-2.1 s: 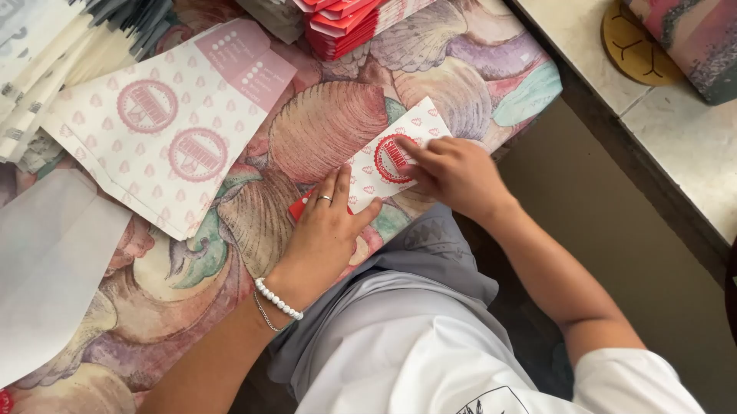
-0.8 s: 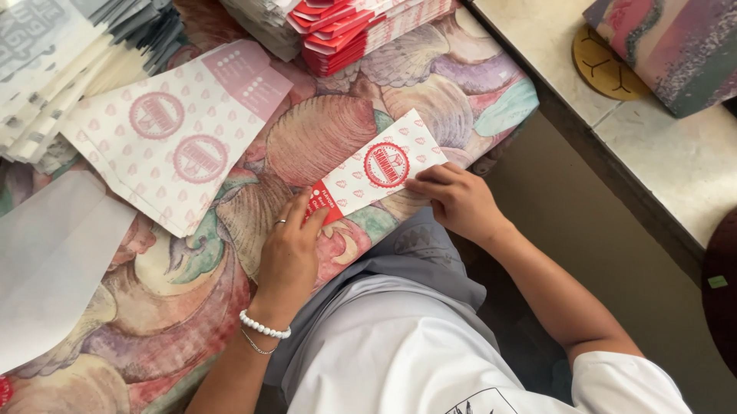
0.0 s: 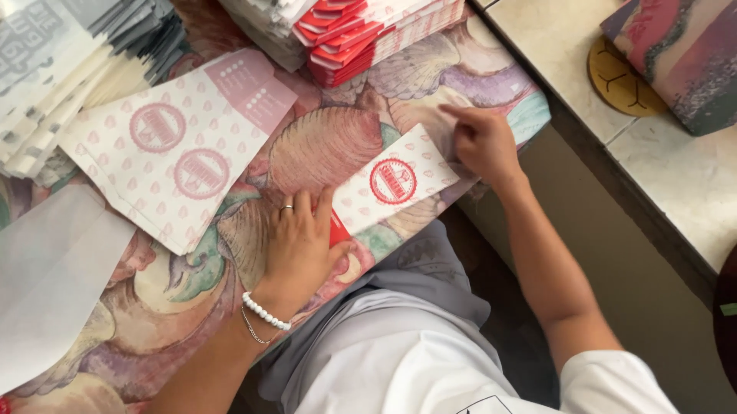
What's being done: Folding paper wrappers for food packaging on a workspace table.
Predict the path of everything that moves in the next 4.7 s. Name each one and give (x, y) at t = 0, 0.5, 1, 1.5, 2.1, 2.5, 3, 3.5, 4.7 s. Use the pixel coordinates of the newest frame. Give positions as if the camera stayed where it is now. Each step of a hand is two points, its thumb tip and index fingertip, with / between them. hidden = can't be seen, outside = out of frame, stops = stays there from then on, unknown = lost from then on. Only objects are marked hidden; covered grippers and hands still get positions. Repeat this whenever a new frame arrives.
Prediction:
folded red and white paper wrapper: (380, 187) (417, 130) outside outside stops
red and white printed wrapper sheet: (184, 146) (184, 146) (184, 146) (187, 136) (198, 146) (188, 154) (193, 151) (193, 151) (191, 110)
left hand: (348, 248)/(330, 188) (363, 173)/(402, 112) (393, 36)/outside (223, 245)/(164, 194) (178, 228)/(144, 215) (156, 213)/(132, 197) (169, 214)/(157, 213) (171, 215)/(160, 217) (107, 127)/(113, 133)
right hand: (460, 130)/(439, 105) (500, 124)/(502, 89) (495, 121)/(480, 101) (240, 202)/(191, 168) (218, 185)/(212, 174) (199, 190)/(179, 190) (203, 201)/(198, 193) (197, 201)/(195, 192) (163, 134)/(174, 110)

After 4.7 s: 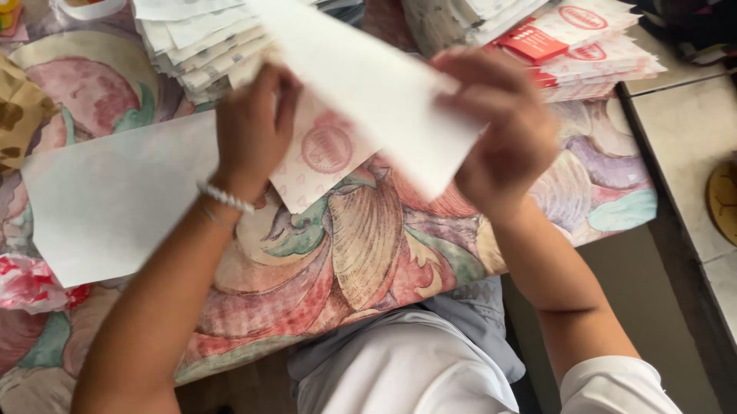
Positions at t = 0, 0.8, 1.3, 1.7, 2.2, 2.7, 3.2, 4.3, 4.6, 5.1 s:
red and white printed wrapper sheet: (374, 92) outside (512, 127) (583, 178) (505, 221) (516, 220) (505, 194) (510, 196) (517, 203) (517, 212)
left hand: (302, 79)/(295, 85) outside (476, 89)/(486, 79) (367, 154)/(349, 119) (426, 162)/(443, 177) (477, 215)/(489, 197) (429, 179)/(433, 177) (439, 191)/(439, 195) (443, 196)/(438, 200) (436, 197)/(441, 195)
right hand: (458, 126)/(445, 102) (336, 188)/(292, 153) (530, 111)/(524, 101) (634, 159)/(638, 146) (490, 267)/(485, 253) (563, 225)/(615, 186) (551, 225)/(608, 190) (557, 219)/(613, 190) (574, 194)/(633, 165) (567, 183)/(569, 187)

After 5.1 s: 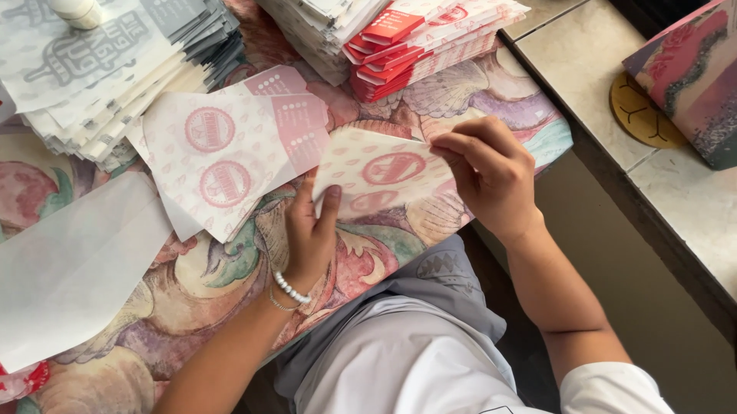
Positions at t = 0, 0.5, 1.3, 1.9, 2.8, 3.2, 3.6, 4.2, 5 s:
red and white printed wrapper sheet: (389, 178) (374, 206) (388, 200) (390, 198) (385, 188) (382, 195) (373, 203) (372, 204) (399, 248)
left hand: (337, 188)/(347, 184) (313, 213)/(325, 202) (315, 220)/(322, 217) (321, 213)/(320, 209) (317, 213)/(317, 205) (316, 209)/(317, 200) (315, 209)/(320, 206) (316, 209)/(323, 204) (333, 241)/(307, 205)
right hand: (431, 139)/(433, 142) (417, 157)/(413, 161) (465, 179)/(489, 134) (461, 184)/(514, 135) (451, 189)/(486, 143) (453, 170)/(480, 145) (408, 206)/(416, 169) (414, 199)/(416, 184) (386, 187)/(380, 186)

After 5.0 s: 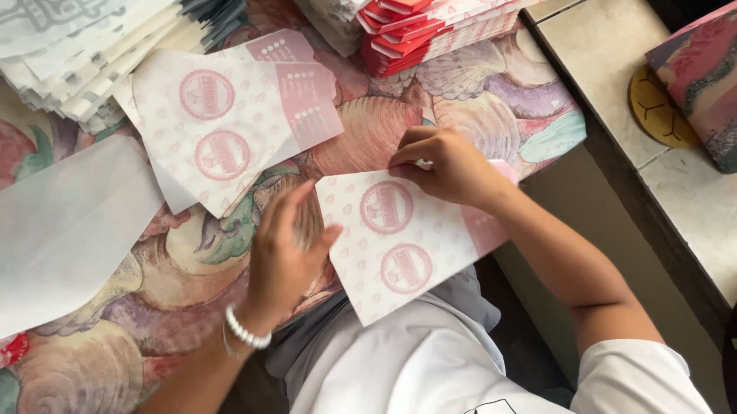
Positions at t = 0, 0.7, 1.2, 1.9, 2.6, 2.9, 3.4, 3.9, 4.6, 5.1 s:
left hand: (337, 223)/(311, 184) (331, 180)/(334, 177) (328, 179)/(328, 188) (327, 182)/(326, 197) (295, 188)/(299, 195) (337, 205)/(353, 182) (346, 206)/(352, 189) (345, 209)/(353, 180) (344, 205)/(369, 178) (350, 207)/(371, 179)
right hand: (395, 169)/(389, 167) (384, 172)/(379, 173) (396, 172)/(389, 173) (390, 178)/(375, 185) (389, 177)/(355, 181) (385, 180)/(365, 186) (400, 176)/(386, 182) (447, 163)/(428, 164) (440, 177)/(420, 176) (448, 174)/(401, 175)

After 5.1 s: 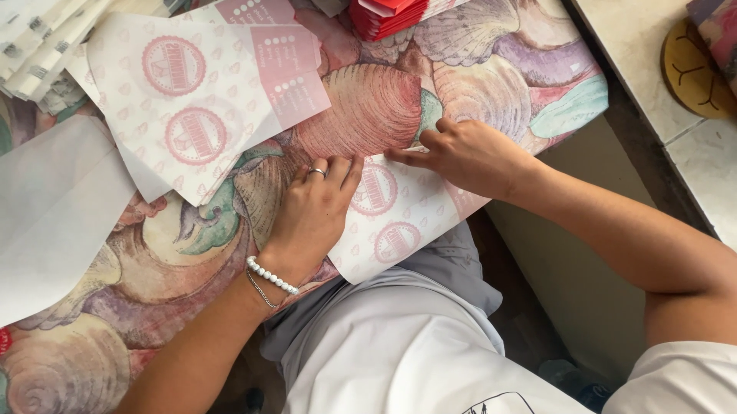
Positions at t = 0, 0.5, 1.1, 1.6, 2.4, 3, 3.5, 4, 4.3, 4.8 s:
left hand: (337, 190)/(361, 159) (373, 182)/(387, 157) (374, 184)/(380, 161) (380, 190)/(407, 150) (384, 179)/(414, 149) (361, 179)/(380, 159) (390, 182)/(376, 146) (425, 175)/(417, 142) (422, 177)/(424, 142) (425, 179)/(425, 143)
right hand: (447, 151)/(394, 154) (443, 152)/(399, 154) (459, 149)/(453, 149) (470, 147)/(456, 145) (478, 151)/(452, 146) (449, 167)/(433, 149) (444, 165)/(431, 143) (460, 146)/(451, 147) (466, 146)/(470, 153) (466, 162)/(440, 143)

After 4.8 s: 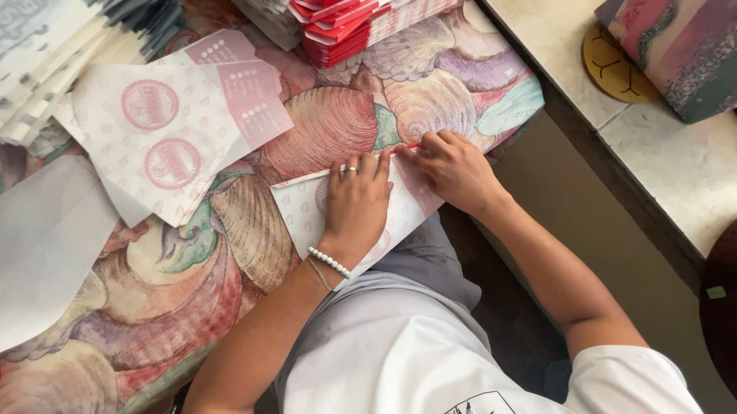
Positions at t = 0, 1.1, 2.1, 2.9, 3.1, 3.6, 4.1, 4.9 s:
red and white printed wrapper sheet: (360, 210) (369, 210) (371, 146) (381, 131) (380, 126) (390, 144) (393, 149) (389, 152)
left hand: (389, 185)/(385, 152) (374, 166)/(369, 160) (237, 224)/(282, 149) (294, 138)/(295, 139) (297, 140)/(298, 136) (316, 191)/(320, 187) (321, 194)/(323, 192) (314, 195)/(325, 194)
right hand: (425, 166)/(399, 151) (458, 144)/(454, 97) (386, 119)/(410, 121) (349, 114)/(333, 75) (360, 195)/(350, 191) (348, 211)/(333, 195) (356, 193)/(347, 189) (369, 189)/(365, 187)

